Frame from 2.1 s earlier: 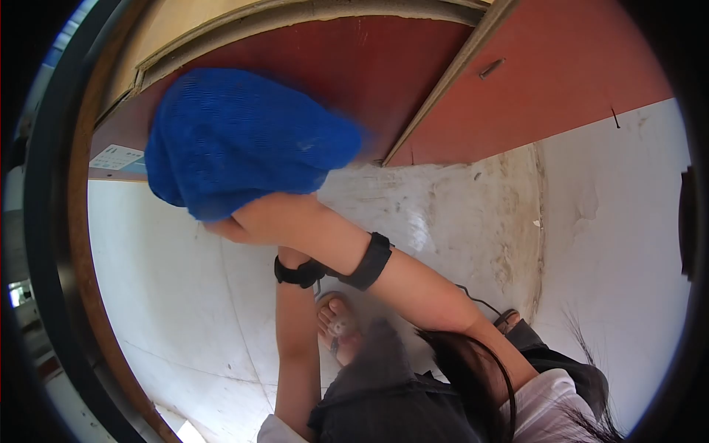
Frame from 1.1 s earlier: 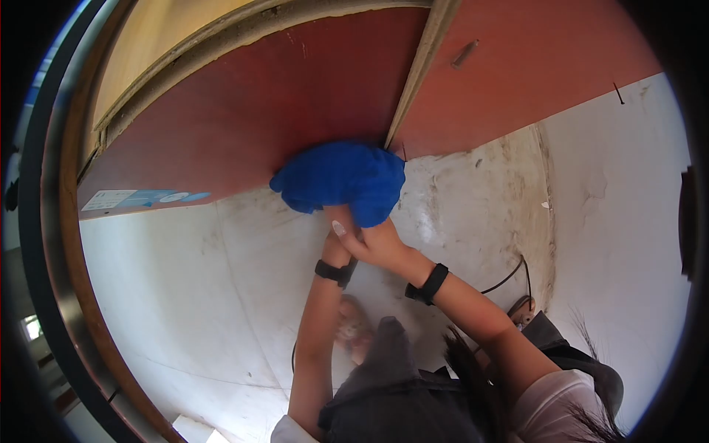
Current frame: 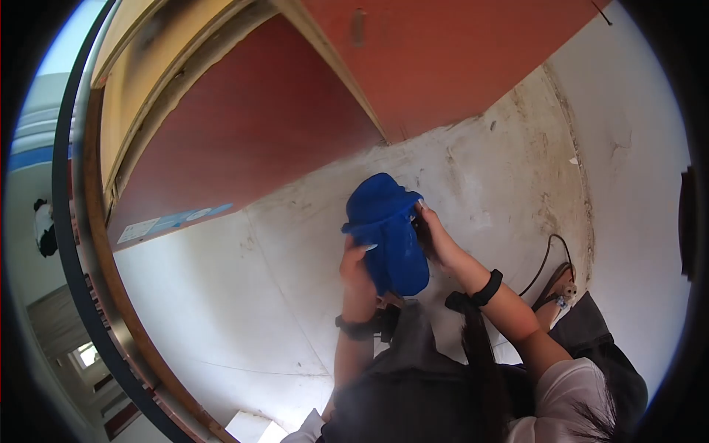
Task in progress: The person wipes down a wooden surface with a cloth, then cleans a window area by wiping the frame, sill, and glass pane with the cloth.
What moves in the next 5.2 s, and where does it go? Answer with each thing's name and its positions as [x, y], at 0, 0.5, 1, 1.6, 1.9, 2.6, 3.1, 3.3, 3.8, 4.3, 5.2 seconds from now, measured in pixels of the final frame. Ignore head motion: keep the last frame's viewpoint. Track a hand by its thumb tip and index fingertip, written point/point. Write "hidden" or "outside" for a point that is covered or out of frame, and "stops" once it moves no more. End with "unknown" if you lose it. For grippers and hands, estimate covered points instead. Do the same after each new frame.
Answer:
blue cleaning cloth: [387, 230] [386, 187] [280, 216] [416, 180] [476, 163] [524, 152] hidden hidden hidden hidden hidden
left hand: [359, 243]/[367, 213] [369, 179]/[375, 172] [268, 217]/[276, 208] [411, 178]/[400, 172] [456, 220]/[434, 173] [489, 177]/[506, 141] unknown
right hand: [417, 204]/[394, 207] [398, 170]/[411, 165] [272, 210]/[298, 188] [433, 188]/[438, 164] [481, 238]/[537, 162] [513, 173]/[550, 135] unknown

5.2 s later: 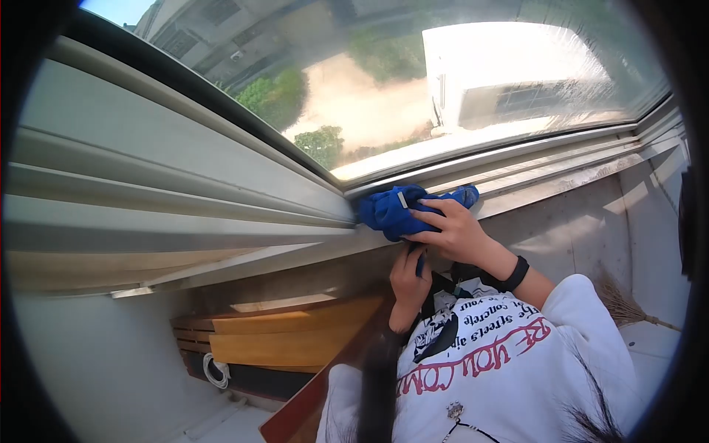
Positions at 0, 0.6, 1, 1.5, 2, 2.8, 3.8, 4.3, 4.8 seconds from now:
blue cleaning cloth: [404, 213] [445, 200] [566, 165] [588, 156] [487, 183] [605, 150] [599, 163] [519, 188] [264, 146]
left hand: [426, 260]/[425, 242] [425, 245]/[419, 222] [561, 207]/[562, 173] [593, 196]/[586, 165] [495, 233]/[483, 201] [611, 175]/[610, 158] [593, 204]/[599, 166] [510, 238]/[503, 202] [353, 233]/[309, 214]
right hand: [434, 237]/[414, 234] [461, 232]/[445, 226] [583, 192]/[576, 184] [597, 185]/[591, 178] [507, 219]/[496, 209] [610, 176]/[609, 165] [597, 175]/[597, 164] [520, 192]/[522, 180] [313, 265]/[270, 247]

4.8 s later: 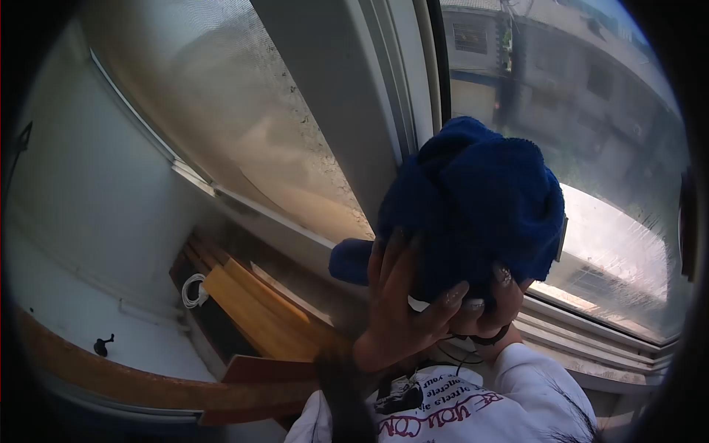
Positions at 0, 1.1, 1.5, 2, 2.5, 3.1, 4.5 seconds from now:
blue cleaning cloth: [471, 210] [292, 86] [268, 71] outside [417, 86] [393, 306] [395, 299]

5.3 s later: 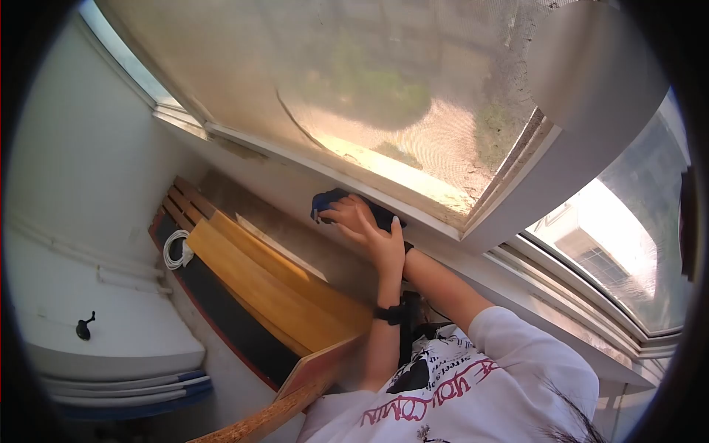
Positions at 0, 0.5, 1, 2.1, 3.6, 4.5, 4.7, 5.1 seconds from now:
blue cleaning cloth: [352, 208] [326, 199] [412, 243] [537, 325] [525, 284] [578, 314] [597, 328] [609, 338]
left hand: [392, 218]/[350, 208] [353, 210]/[320, 194] [424, 286]/[395, 261] [524, 339]/[522, 315] [510, 310]/[524, 288] [557, 327]/[579, 318] [580, 340]/[599, 330] [599, 350]/[614, 338]
right hand: [338, 220]/[324, 215] [310, 214]/[299, 206] [410, 269]/[394, 258] [564, 323]/[564, 301] [526, 298]/[529, 281] [569, 333]/[576, 319] [588, 343]/[596, 331] [601, 351]/[608, 340]

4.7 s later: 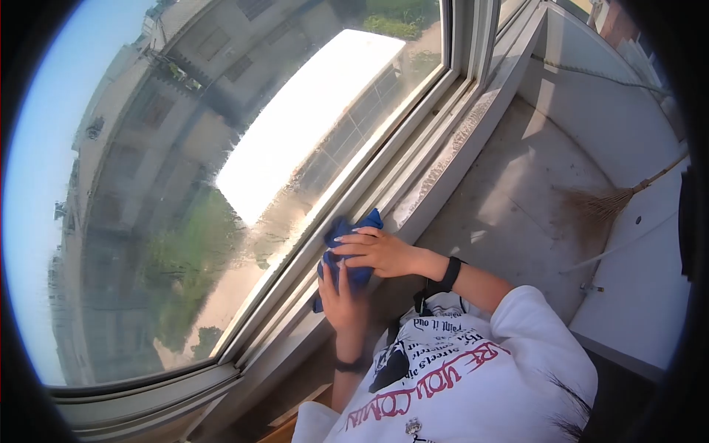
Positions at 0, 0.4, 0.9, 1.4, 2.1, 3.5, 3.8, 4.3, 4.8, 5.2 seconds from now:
blue cleaning cloth: [348, 255] [386, 211] [420, 166] [451, 129] [503, 93] [494, 72] [494, 72] [498, 56] [511, 40] [514, 35]
left hand: [353, 286]/[341, 264] [398, 232]/[382, 210] [435, 177]/[419, 159] [467, 139]/[452, 118] [514, 111]/[519, 95] [505, 98]/[505, 76] [507, 90]/[506, 72] [512, 77]/[508, 55] [520, 54]/[520, 38] [521, 45]/[520, 29]
right hand: [370, 264]/[344, 265] [406, 219]/[385, 216] [436, 176]/[423, 172] [467, 130]/[455, 129] [520, 97]/[516, 93] [503, 78]/[494, 61] [505, 82]/[497, 65] [507, 70]/[502, 55] [521, 52]/[514, 39] [521, 44]/[515, 33]

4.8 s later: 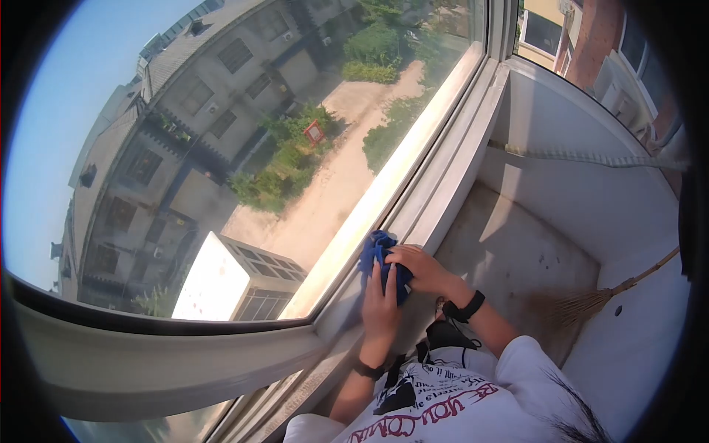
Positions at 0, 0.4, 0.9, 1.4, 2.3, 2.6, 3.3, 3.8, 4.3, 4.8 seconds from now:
blue cleaning cloth: [383, 264] [395, 243] [328, 332] [329, 340] [315, 340] [288, 349] [319, 334] [362, 284] [354, 296] [379, 263]
left hand: [391, 291]/[393, 267] [399, 271]/[402, 240] [353, 372]/[333, 346] [351, 372]/[348, 359] [336, 365]/[340, 360] [318, 368]/[309, 366] [341, 365]/[333, 353] [368, 323]/[371, 298] [347, 335]/[341, 313] [371, 298]/[368, 273]
right hand: [403, 275]/[389, 261] [412, 250]/[402, 233] [352, 339]/[328, 330] [342, 350]/[324, 338] [328, 344]/[307, 330] [306, 354]/[275, 342] [338, 336]/[314, 329] [388, 282]/[365, 269] [360, 303]/[341, 290] [393, 265]/[375, 248]

